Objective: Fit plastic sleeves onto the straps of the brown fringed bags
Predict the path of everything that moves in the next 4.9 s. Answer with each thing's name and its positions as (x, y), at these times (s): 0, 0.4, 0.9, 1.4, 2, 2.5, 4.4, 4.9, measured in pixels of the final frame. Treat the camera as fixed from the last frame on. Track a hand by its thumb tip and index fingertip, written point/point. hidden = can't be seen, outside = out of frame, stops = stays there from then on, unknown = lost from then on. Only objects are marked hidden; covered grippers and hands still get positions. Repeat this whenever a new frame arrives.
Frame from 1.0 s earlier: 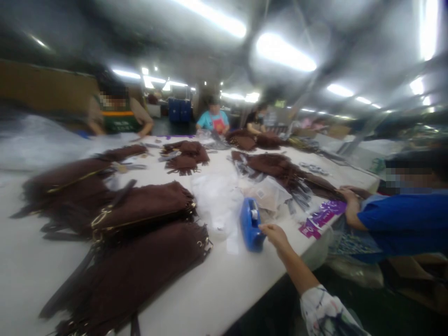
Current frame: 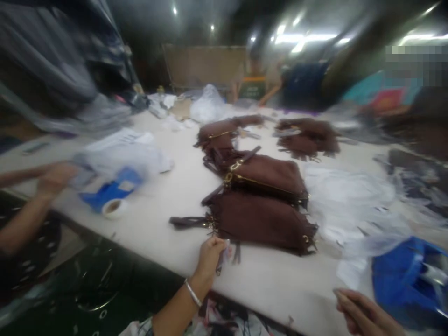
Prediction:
brown fringed bag with wrist strap: (260, 222) (263, 221) (259, 218) (258, 219) (259, 219) (262, 219) (272, 224) (272, 223)
short clear plastic sleeve: (228, 252) (227, 254) (227, 252) (228, 252) (228, 254) (228, 258) (235, 268) (237, 267)
right hand: (341, 294)/(338, 295) (238, 247)/(229, 250) (236, 249)/(224, 245) (236, 246)/(224, 245) (238, 249)/(225, 236) (237, 248)/(232, 240) (238, 255)/(233, 254) (240, 258)/(238, 259)

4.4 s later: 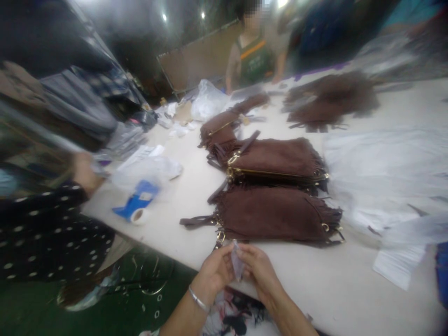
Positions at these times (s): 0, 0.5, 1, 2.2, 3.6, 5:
brown fringed bag with wrist strap: (274, 215) (274, 213) (268, 215) (269, 217) (270, 218) (265, 223)
short clear plastic sleeve: (237, 262) (238, 261) (237, 261) (240, 252) (248, 262) (246, 262)
right hand: (237, 250)/(235, 248) (238, 253)/(239, 253) (239, 254)/(240, 253) (242, 257)/(243, 257) (240, 256)/(240, 259) (238, 260)/(238, 260)

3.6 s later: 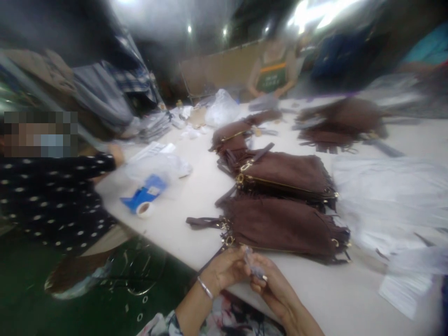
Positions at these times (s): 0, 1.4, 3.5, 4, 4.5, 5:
short clear plastic sleeve: (255, 268) (254, 268) hidden hidden hidden (245, 261)
long clear plastic sleeve: hidden hidden hidden (384, 240) (367, 249) (307, 262)
left hand: (246, 249)/(250, 254) (248, 260)/(254, 262) unknown
right hand: (248, 261)/(247, 264) (247, 264)/(246, 265) (416, 259)/(406, 243) (392, 242)/(382, 240) (382, 254)/(377, 251) (326, 298)/(321, 290)

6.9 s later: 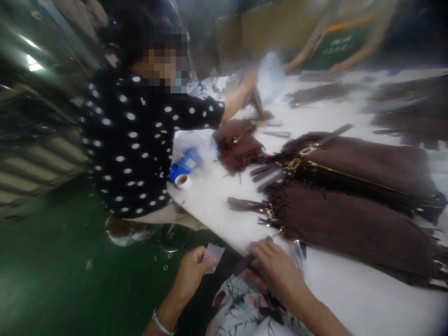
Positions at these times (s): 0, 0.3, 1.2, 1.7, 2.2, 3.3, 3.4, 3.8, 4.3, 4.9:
brown fringed bag with wrist strap: (354, 233) (351, 232) (350, 229) (352, 227) (353, 228) (363, 228) (362, 227) (367, 225) stops
long clear plastic sleeve: (214, 258) (213, 257) (225, 256) (237, 264) (242, 260) (259, 244) (261, 242) (257, 261) (258, 264) (273, 257)
left hand: (217, 259)/(215, 261) (214, 263)/(210, 267) (227, 254)/(230, 259) (246, 264)/(249, 270) (245, 255)/(247, 266) (265, 254)/(266, 250) (265, 250)/(266, 242) (277, 244)/(275, 239) (284, 244)/(282, 234) (295, 228)/(289, 233)
right hand: (255, 264)/(247, 254) (248, 264)/(241, 252) (252, 258)/(246, 254) (247, 268)/(245, 262) (284, 242)/(277, 238) (280, 230)/(277, 229) (281, 230)/(278, 230) (282, 231)/(279, 233) (284, 232)/(277, 231) (305, 231)/(293, 223)

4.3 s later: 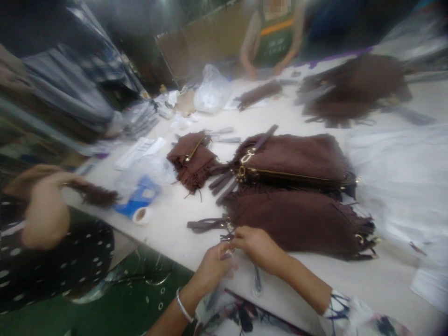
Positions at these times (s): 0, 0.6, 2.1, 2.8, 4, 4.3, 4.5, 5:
brown fringed bag with wrist strap: (298, 222) (296, 224) (278, 224) (278, 226) (290, 224) stops
long clear plastic sleeve: (214, 294) (223, 284) (223, 281) (219, 281) (229, 262) (230, 261) (231, 261) (234, 263)
left hand: (237, 262)/(238, 249) (243, 243)/(242, 247) (231, 235)/(237, 242) (231, 248)/(231, 256) (230, 249)/(230, 252) (231, 248)/(230, 252) (230, 249)/(231, 252) (237, 249)/(235, 252)
right hand: (235, 249)/(230, 249) (251, 243)/(240, 238) (235, 259)/(238, 273) (234, 254)/(238, 265) (245, 250)/(238, 240) (247, 250)/(239, 237) (246, 248)/(238, 238) (246, 250)/(238, 242)

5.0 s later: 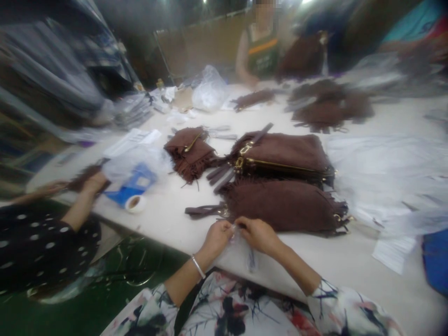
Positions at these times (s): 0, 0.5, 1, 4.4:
long clear plastic sleeve: (232, 243) (223, 258) (221, 260) hidden
right hand: (244, 230)/(237, 224) (235, 241)/(234, 250) (237, 235)/(236, 245) (358, 264)/(347, 261)

